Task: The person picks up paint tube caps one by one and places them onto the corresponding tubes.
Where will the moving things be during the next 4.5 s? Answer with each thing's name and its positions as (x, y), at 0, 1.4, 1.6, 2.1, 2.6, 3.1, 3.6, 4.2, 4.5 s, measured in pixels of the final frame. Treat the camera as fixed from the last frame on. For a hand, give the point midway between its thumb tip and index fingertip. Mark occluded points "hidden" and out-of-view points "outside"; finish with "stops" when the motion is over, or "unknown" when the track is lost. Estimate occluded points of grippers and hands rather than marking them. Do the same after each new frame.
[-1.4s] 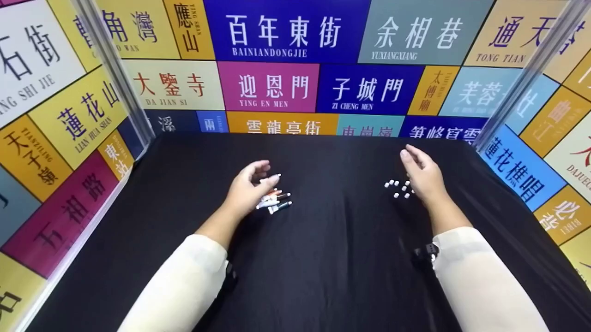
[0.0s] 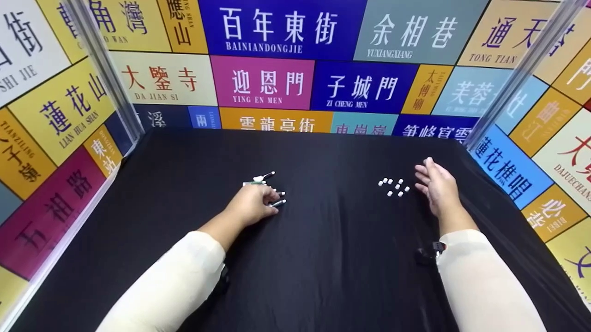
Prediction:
teal paint tube: (276, 204) (278, 181) (279, 178) (283, 170) (294, 173) (304, 178) (314, 185) (322, 190) (323, 191)
small white cap: (407, 189) (407, 189) (406, 189) (404, 176) (388, 162) (382, 162) (364, 174) (350, 184) (344, 188)
left hand: (284, 203) (285, 178) (286, 174) (289, 168) (299, 172) (307, 176) (317, 182) (325, 188) (325, 189)
right hand: (431, 155) (409, 184) (409, 185) (407, 171) (392, 155) (384, 157) (368, 168) (354, 182) (349, 186)

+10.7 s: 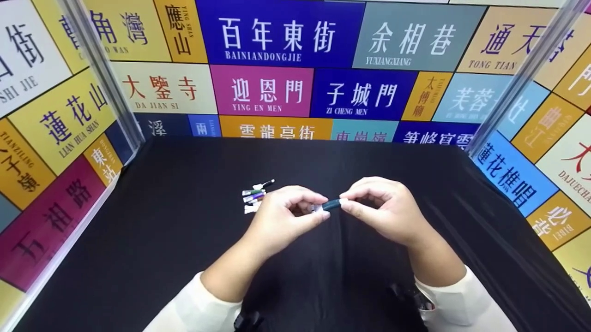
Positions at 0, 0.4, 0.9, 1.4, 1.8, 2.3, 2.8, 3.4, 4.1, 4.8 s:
teal paint tube: (328, 206) (330, 209) (336, 228) (340, 238) (341, 255) (340, 264) (341, 271) stops
small white cap: (344, 201) (346, 205) (350, 227) (355, 238) (353, 257) (353, 265) (353, 273) stops
left hand: (332, 205) (335, 208) (339, 227) (343, 236) (343, 254) (343, 263) (343, 269) (337, 253) (295, 207) (272, 195)
right hand: (347, 200) (355, 196) (389, 164) (411, 154) (415, 157) (415, 173) (409, 183) (407, 194) (405, 199) (403, 198)

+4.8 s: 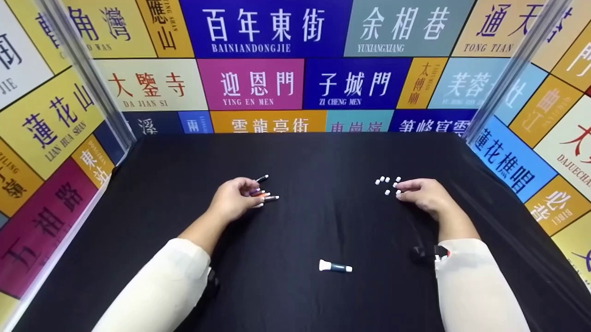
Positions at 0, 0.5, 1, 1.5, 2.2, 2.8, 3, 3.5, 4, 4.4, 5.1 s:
white paint tube: hidden (255, 204) (255, 205) (255, 205) (257, 205) (264, 197) (267, 195) (270, 190) (274, 187) (280, 185) (293, 181)
small white cap: (398, 193) (398, 193) (399, 193) (399, 194) (399, 184) (398, 175) (396, 172) (395, 167) (392, 166) stops
left hand: (267, 191) (259, 201) (258, 205) (257, 206) (260, 206) (269, 197) (271, 193) (276, 188) (279, 185) (286, 185) (301, 177)
right hand: (400, 189) (399, 189) (400, 190) (400, 190) (401, 181) (401, 172) (400, 169) (399, 163) (398, 162) (396, 159) (395, 158)

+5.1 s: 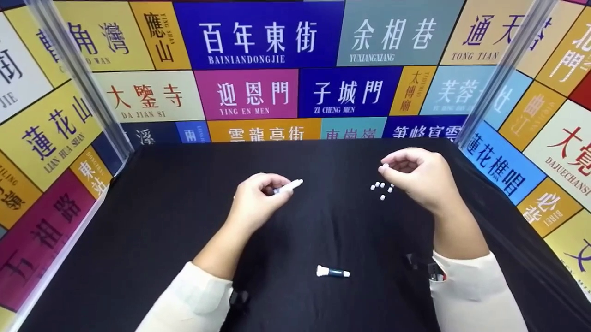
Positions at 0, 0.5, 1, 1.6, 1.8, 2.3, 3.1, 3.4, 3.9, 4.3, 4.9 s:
white paint tube: (288, 187) (296, 187) (303, 190) (313, 196) (315, 198) (321, 201) (325, 205) (325, 206) (324, 208) (325, 210) (329, 211)
small white cap: (381, 169) (380, 170) (377, 175) (375, 184) (370, 188) (359, 194) (347, 199) (343, 202) (341, 203) (340, 205) (342, 207)
left hand: (296, 184) (304, 184) (309, 188) (320, 194) (323, 195) (328, 200) (332, 202) (333, 203) (333, 205) stops
right hand: (387, 163) (386, 164) (385, 170) (378, 183) (373, 188) (363, 193) (351, 198) (346, 200) (345, 202) (346, 203) (350, 203)

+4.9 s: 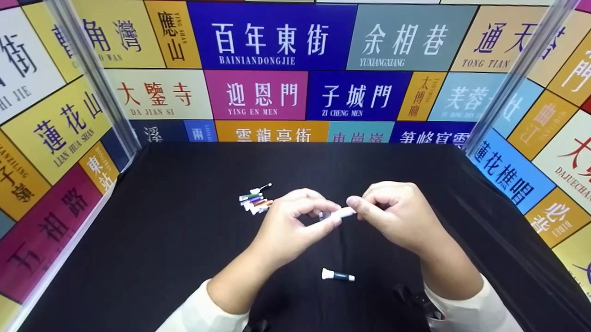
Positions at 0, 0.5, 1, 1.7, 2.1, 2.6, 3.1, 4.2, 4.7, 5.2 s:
white paint tube: (338, 214) (336, 208) (336, 210) (336, 212) (337, 209) (337, 211) (335, 209) (343, 221) (344, 237) (343, 248)
small white cap: (352, 210) (352, 204) (351, 206) (350, 207) (352, 205) (352, 207) (351, 205) (357, 217) (357, 236) (354, 247)
left hand: (346, 211) (342, 206) (344, 207) (344, 208) (343, 208) (343, 208) (343, 207) (346, 219) (346, 235) (345, 247)
right hand: (360, 207) (360, 201) (357, 204) (358, 200) (358, 203) (357, 206) (353, 204) (380, 175) (404, 157) (411, 166)

